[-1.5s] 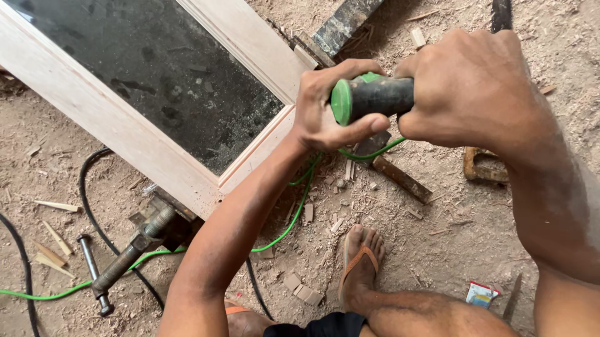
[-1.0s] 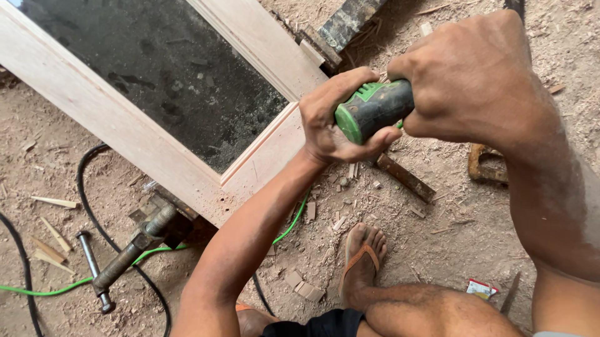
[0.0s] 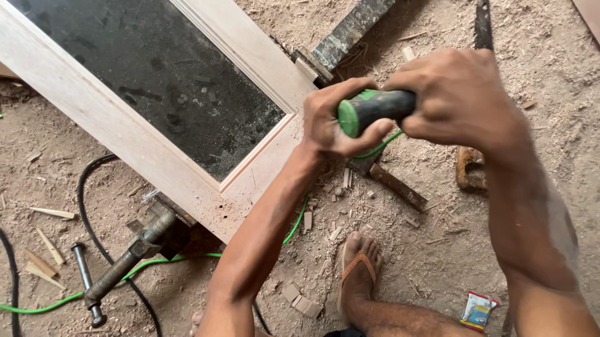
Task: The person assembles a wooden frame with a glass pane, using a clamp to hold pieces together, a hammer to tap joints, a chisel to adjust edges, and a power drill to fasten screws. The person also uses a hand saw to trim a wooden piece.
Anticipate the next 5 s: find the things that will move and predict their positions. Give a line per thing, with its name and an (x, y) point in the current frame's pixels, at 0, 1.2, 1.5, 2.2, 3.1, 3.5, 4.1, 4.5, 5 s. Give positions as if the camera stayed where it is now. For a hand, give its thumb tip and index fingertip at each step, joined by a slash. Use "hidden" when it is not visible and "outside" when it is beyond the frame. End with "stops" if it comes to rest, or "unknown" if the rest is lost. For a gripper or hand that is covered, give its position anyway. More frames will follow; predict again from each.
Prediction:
green power drill: (371, 112) (424, 244) (467, 259) hidden (481, 268) stops
wooden-handled hatchet: (382, 174) (382, 174) (382, 174) (382, 174) (368, 174) (363, 190) (230, 318) (147, 275) (96, 307)
wooden peg: (50, 246) (50, 246) (50, 246) hidden (178, 216) (212, 208) (222, 205) stops
left hand: (387, 126)/(378, 81) (442, 192)/(428, 194) (459, 220)/(441, 199) (60, 242)/(62, 240) (169, 228)/(173, 219) (206, 202)/(204, 203) (188, 166)/(170, 158) (170, 157)/(165, 162) (175, 159)/(167, 162)
right hand: (403, 107)/(390, 90) (405, 247)/(424, 198) (453, 251)/(465, 243) (452, 192)/(465, 186) (389, 182)/(401, 162) (382, 187)/(388, 187) (306, 225)/(317, 214) (245, 208)/(247, 203) (235, 217)/(233, 208)

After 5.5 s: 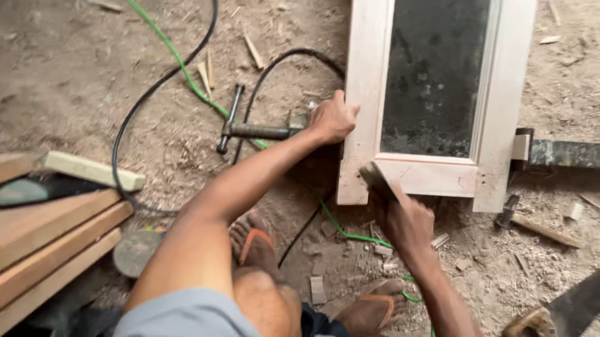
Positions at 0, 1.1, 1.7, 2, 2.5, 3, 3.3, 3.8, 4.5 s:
wooden-handled hatchet: (380, 187) (437, 260) (528, 284) outside (567, 240) (553, 241) (558, 225) (520, 195) (414, 276)
wooden peg: (253, 51) (474, 126) (485, 166) (487, 186) (482, 183) (481, 184) (482, 182) (484, 170) (490, 185)
left hand: (358, 106)/(340, 100) (463, 135)/(462, 136) (481, 160)/(482, 163) (472, 185)/(478, 185) (461, 183)/(475, 179) (456, 178)/(476, 180) (455, 177)/(478, 180) (466, 178)/(487, 179) (236, 35)/(229, 36)
right hand: (375, 193)/(384, 181) (402, 249)/(392, 269) (479, 269)/(450, 279) (548, 267)/(516, 259) (522, 223)/(511, 216) (514, 216)/(503, 220) (517, 209)/(501, 212) (491, 194)/(481, 221) (397, 271)/(385, 283)

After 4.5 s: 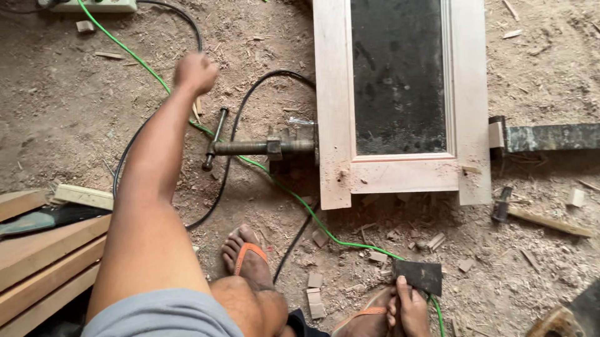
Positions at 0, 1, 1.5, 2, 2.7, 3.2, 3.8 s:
wooden-handled hatchet: (416, 281) (409, 278) (411, 283) (415, 282) (481, 201) (501, 204) (515, 222)
wooden peg: (199, 103) (394, 124) (459, 171) (465, 179) (475, 178) stops
left hand: (219, 67)/(213, 69) (377, 117)/(377, 113) (458, 172)/(446, 167) (449, 174)/(457, 175) (419, 155)/(430, 129) (415, 161)/(434, 136) (414, 161)/(439, 138)
right hand: (402, 279)/(392, 294) (397, 276)/(391, 296) (395, 278)/(387, 305) (400, 278)/(390, 298) (471, 198)/(482, 200) (477, 206)/(482, 212) (495, 209)/(497, 213)

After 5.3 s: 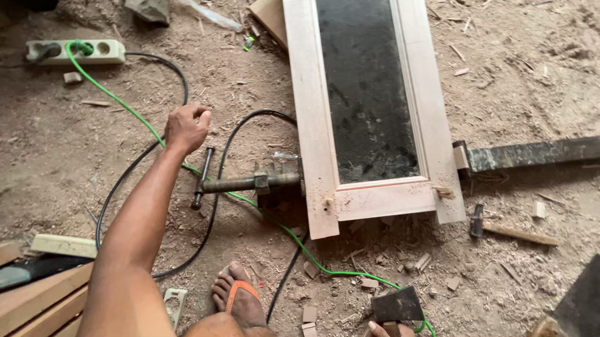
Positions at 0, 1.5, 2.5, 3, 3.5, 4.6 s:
wooden-handled hatchet: (397, 309) (400, 308) (401, 311) (397, 308) (402, 311) (405, 257)
wooden peg: (200, 116) (247, 122) (279, 122) (294, 160) (305, 153) (329, 221)
left hand: (208, 114)/(207, 112) (213, 114)/(214, 114) (281, 120)/(281, 123) (288, 152)/(293, 148) (309, 160)/(309, 151) (315, 217)/(322, 217)
right hand: (369, 320)/(371, 329) (377, 322)/(384, 334) (374, 318)/(375, 324) (374, 318)/(380, 331) (376, 318)/(384, 334) (371, 273)/(378, 283)

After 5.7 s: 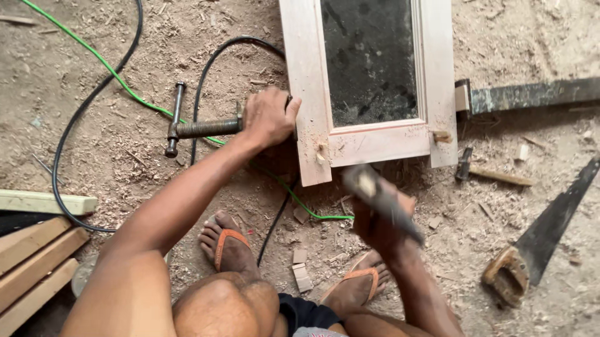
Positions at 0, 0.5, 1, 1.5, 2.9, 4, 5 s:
wooden-handled hatchet: (380, 204) (353, 195) (331, 171) (336, 168) (370, 250) (372, 261) (374, 258)
left hand: (297, 100)/(286, 98) (297, 101)/(286, 116) (296, 99)/(285, 111) (293, 96)/(281, 111) (183, 164)/(181, 187) (135, 156)/(121, 173) (127, 58)/(147, 65)
right hand: (354, 186)/(354, 186) (336, 188)/(342, 180) (327, 183)/(342, 187) (328, 184)/(344, 180) (348, 264)/(350, 273) (351, 272)/(358, 291) (352, 269)/(354, 287)

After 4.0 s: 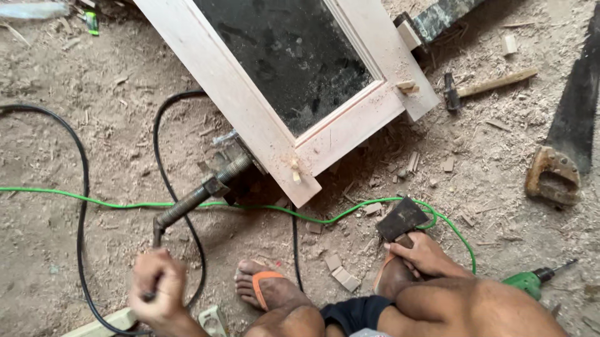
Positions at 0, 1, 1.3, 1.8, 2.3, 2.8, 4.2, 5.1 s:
wooden-handled hatchet: (403, 225) (404, 222) (396, 220) (402, 219) (405, 217) (402, 214) (404, 213) (466, 127)
metal bar clamp with screw handle: (190, 202) (184, 194) (191, 189) (187, 197) (190, 194) (193, 190) (188, 192) (219, 175)
left hand: (140, 254)/(135, 278) (78, 179)/(102, 170) (135, 184)/(148, 191) (141, 248)/(179, 244) (64, 194)/(65, 186) (149, 200)/(150, 204) (159, 245)/(180, 250) (201, 164)/(201, 161)
right hand: (388, 246)/(404, 259) (387, 243)/(397, 258) (384, 243)/(396, 255) (387, 240)/(402, 254) (389, 237)/(401, 250) (389, 234)/(401, 245) (388, 231)/(397, 243) (452, 130)/(463, 131)

